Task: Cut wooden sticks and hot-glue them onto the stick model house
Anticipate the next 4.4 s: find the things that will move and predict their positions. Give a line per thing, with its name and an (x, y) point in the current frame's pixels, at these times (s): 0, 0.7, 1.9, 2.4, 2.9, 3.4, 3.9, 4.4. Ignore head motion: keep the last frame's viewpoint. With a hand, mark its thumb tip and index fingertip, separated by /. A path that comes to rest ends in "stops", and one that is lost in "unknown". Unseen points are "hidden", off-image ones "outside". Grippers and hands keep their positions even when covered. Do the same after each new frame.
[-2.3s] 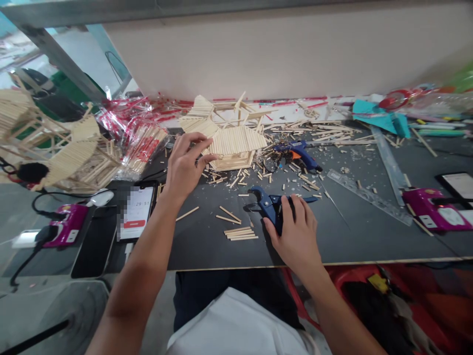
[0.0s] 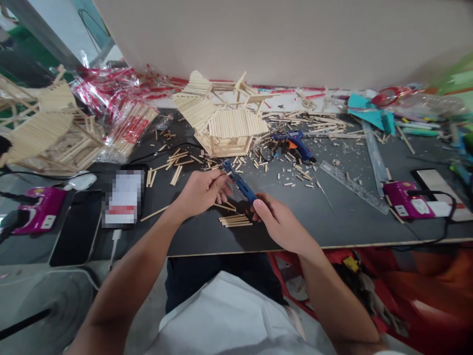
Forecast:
blue ratchet cutter: (242, 184) (241, 185) (265, 200) stops
blue hot glue gun: (293, 143) (293, 143) (292, 142) (308, 113) (340, 55) (239, 86) stops
short wooden stick: (223, 176) (221, 175) hidden (152, 75) hidden hidden hidden hidden
left hand: (232, 178)/(231, 189) (229, 176)/(230, 188) (202, 101)/(194, 91) (166, 86)/(161, 69) (170, 93)/(166, 81) (197, 126)/(194, 118) (199, 128)/(196, 122) (200, 124)/(195, 123)
right hand: (254, 200)/(251, 212) (254, 197)/(252, 211) (299, 148)/(308, 140) unknown

